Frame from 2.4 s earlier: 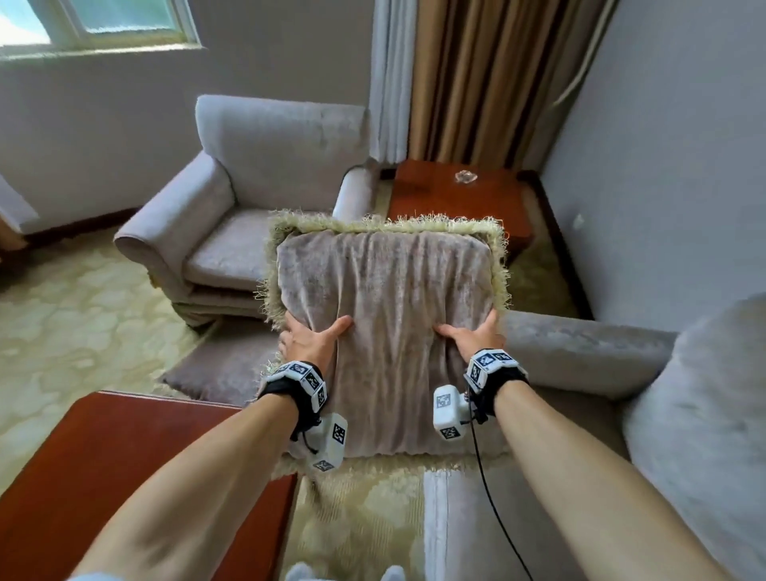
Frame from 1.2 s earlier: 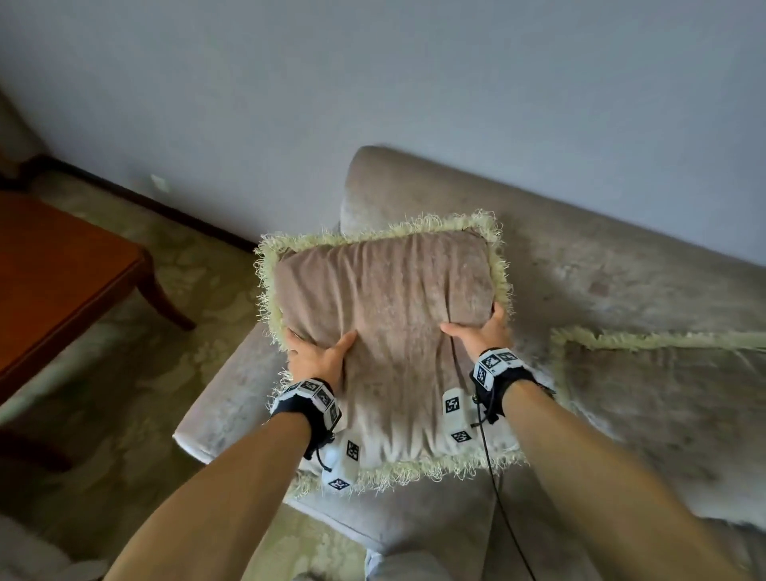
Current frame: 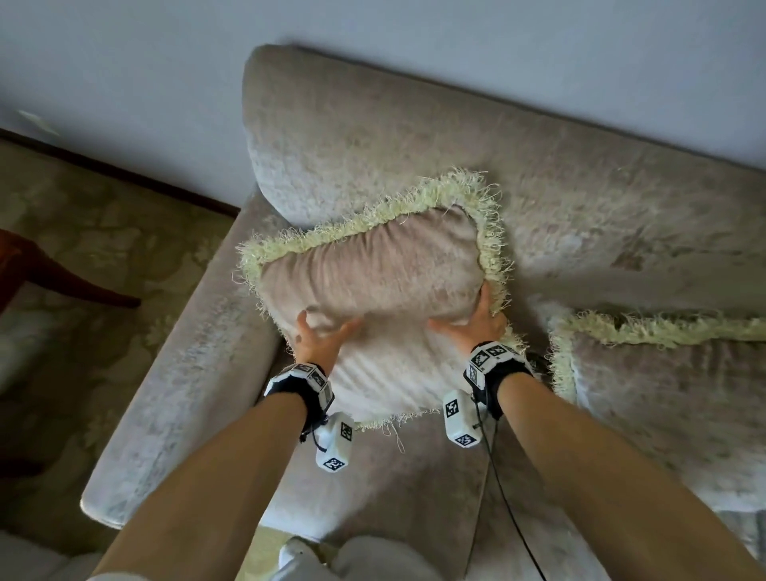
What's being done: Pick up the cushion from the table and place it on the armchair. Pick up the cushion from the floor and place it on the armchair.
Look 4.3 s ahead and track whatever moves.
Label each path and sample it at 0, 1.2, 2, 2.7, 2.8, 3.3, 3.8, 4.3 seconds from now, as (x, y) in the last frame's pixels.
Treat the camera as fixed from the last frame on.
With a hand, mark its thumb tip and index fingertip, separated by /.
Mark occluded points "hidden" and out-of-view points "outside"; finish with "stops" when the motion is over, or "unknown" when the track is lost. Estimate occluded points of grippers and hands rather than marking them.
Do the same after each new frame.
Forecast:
mauve velvet cushion with pale fringe: (383, 305) (380, 368) hidden hidden hidden hidden hidden hidden
left hand: (362, 314)/(308, 310) (20, 389)/outside outside unknown
right hand: (429, 325)/(490, 281) (158, 330)/(180, 255) outside outside outside outside outside outside

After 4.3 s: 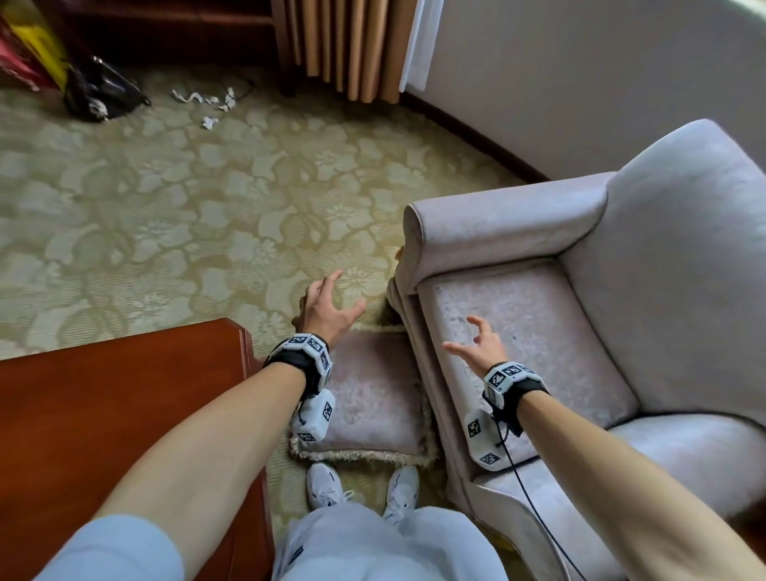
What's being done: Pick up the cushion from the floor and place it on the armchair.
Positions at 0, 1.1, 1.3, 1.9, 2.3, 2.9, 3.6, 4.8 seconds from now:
mauve velvet cushion with pale fringe: (367, 393) (367, 393) (367, 393) (367, 393) (367, 393) (363, 384) (359, 380) (351, 376)
left hand: (364, 297)/(340, 271) (353, 343)/(329, 328) (353, 350)/(328, 338) (344, 362)/(317, 354) (344, 364)/(318, 355) (338, 368)/(306, 358) (343, 369)/(304, 373) (337, 392)/(291, 406)
right hand: (442, 346)/(465, 321) (412, 362)/(427, 352) (406, 371)/(423, 366) (398, 380)/(415, 380) (398, 373)/(418, 376) (386, 381)/(422, 375) (379, 372)/(407, 379) (380, 378)/(412, 365)

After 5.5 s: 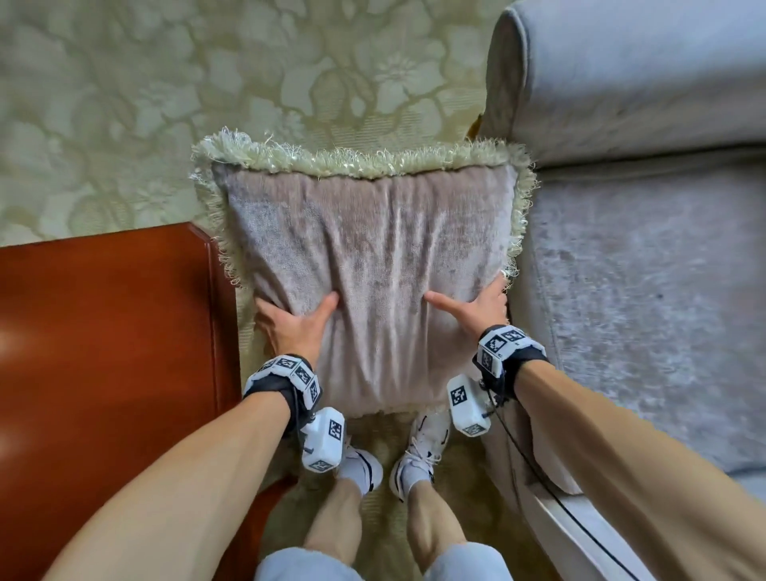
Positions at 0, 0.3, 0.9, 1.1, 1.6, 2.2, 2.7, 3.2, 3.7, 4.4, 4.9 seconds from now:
mauve velvet cushion with pale fringe: (371, 276) (472, 231) outside outside outside outside outside outside outside outside outside
left hand: (334, 292)/(253, 306) (402, 242)/(291, 246) outside outside outside outside outside outside outside outside outside
right hand: (426, 294)/(502, 275) (527, 255)/(639, 242) outside outside outside outside outside outside outside outside outside

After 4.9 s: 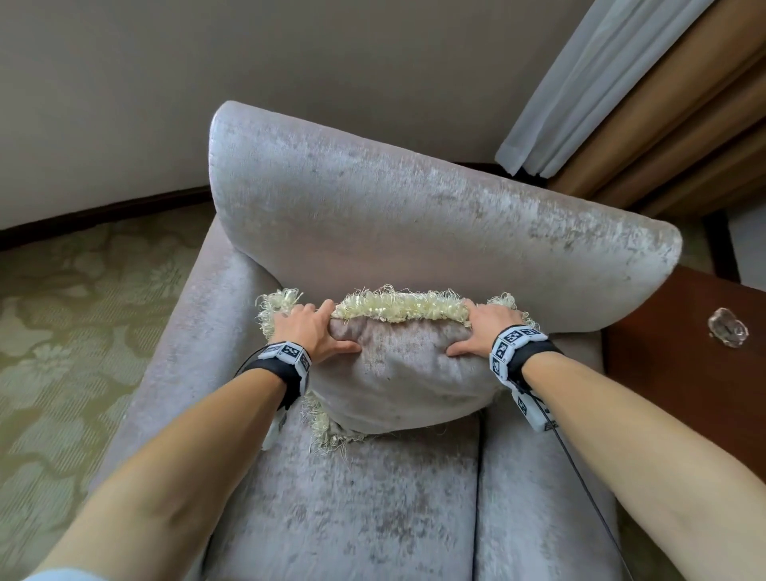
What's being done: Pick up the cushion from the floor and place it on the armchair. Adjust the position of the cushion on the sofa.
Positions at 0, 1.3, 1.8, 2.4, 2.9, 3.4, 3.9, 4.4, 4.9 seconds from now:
mauve velvet cushion with pale fringe: (399, 363) (413, 344) (411, 339) (403, 361) stops
left hand: (363, 348)/(327, 320) (379, 310)/(345, 270) (380, 302)/(354, 248) (396, 285)/(370, 231) (417, 342)/(384, 259) (434, 436)/(408, 321) outside/(748, 515) outside unknown
right hand: (441, 351)/(466, 310) (464, 328)/(505, 308) (472, 317)/(507, 290) (488, 315)/(523, 271) (528, 366)/(572, 316) (575, 480)/(652, 428) outside outside unknown

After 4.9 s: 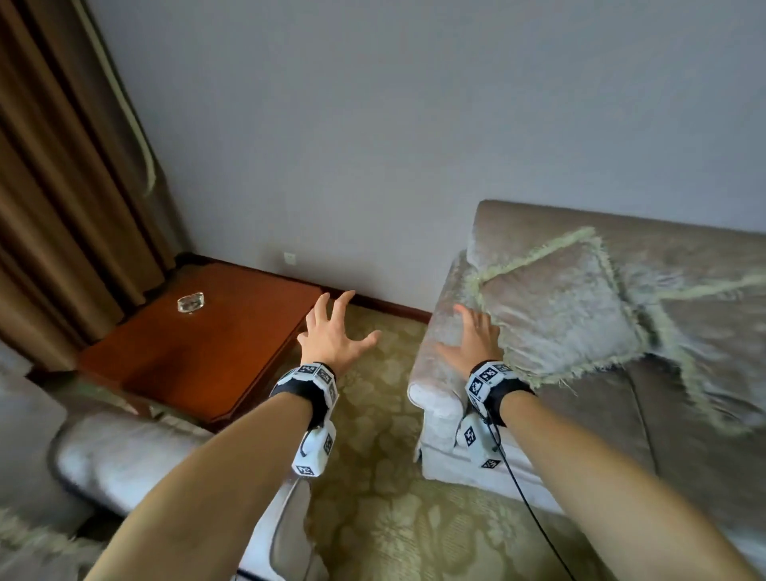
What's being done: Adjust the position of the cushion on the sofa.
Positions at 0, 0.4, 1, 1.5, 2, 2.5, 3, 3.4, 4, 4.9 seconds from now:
mauve velvet cushion with pale fringe: (559, 311) (559, 311) (559, 311) (559, 311) (559, 311) (559, 311) (543, 307) (548, 317) (560, 322) (562, 302)
left hand: (376, 330)/(348, 292) (455, 291)/(437, 261) (525, 252)/(513, 227) (574, 254)/(555, 234) (562, 251)/(542, 235) (523, 258)/(506, 250) (519, 266)/(500, 265) (527, 274)/(507, 280) (552, 286)/(529, 285) (566, 271)/(542, 267)
right hand: (434, 344)/(453, 308) (507, 318)/(527, 293) (581, 286)/(605, 270) (644, 280)/(660, 264) (627, 264)/(636, 249) (566, 251)/(569, 237) (552, 258)/(550, 247) (560, 275)/(565, 263) (582, 284)/(585, 275) (595, 275)/(606, 275)

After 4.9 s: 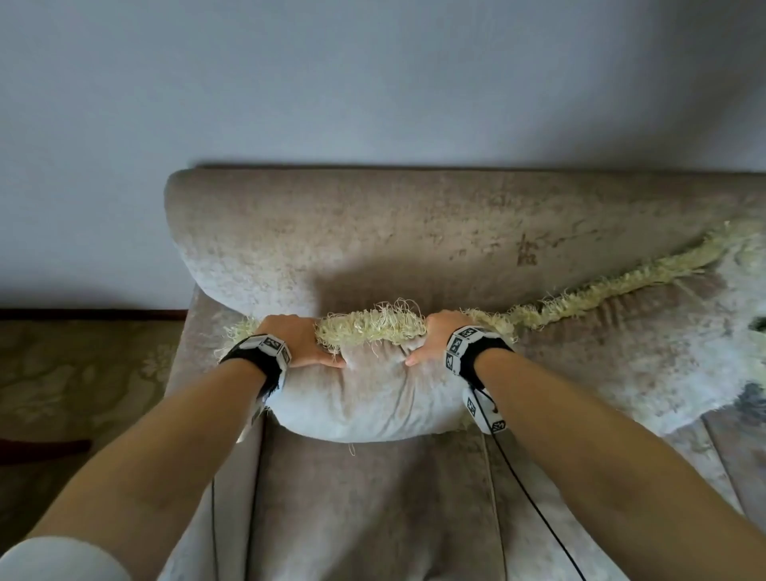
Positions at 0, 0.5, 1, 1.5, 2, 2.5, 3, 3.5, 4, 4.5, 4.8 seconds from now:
mauve velvet cushion with pale fringe: (369, 377) (370, 362) (373, 353) stops
left hand: (350, 366)/(320, 331) (336, 326)/(306, 301) (332, 296)/(298, 258) (334, 300)/(305, 258) (434, 306)/(404, 251) (712, 438)/(661, 354) outside (727, 352)/(682, 303) (677, 328)/(619, 296) (649, 311)/(599, 282) (635, 305)/(586, 278)
right hand: (405, 360)/(431, 329) (410, 329)/(427, 293) (460, 276)/(470, 251) (454, 295)/(479, 248) (561, 336)/(591, 291) outside outside outside outside (720, 300)/(705, 254) (686, 297)/(666, 252)

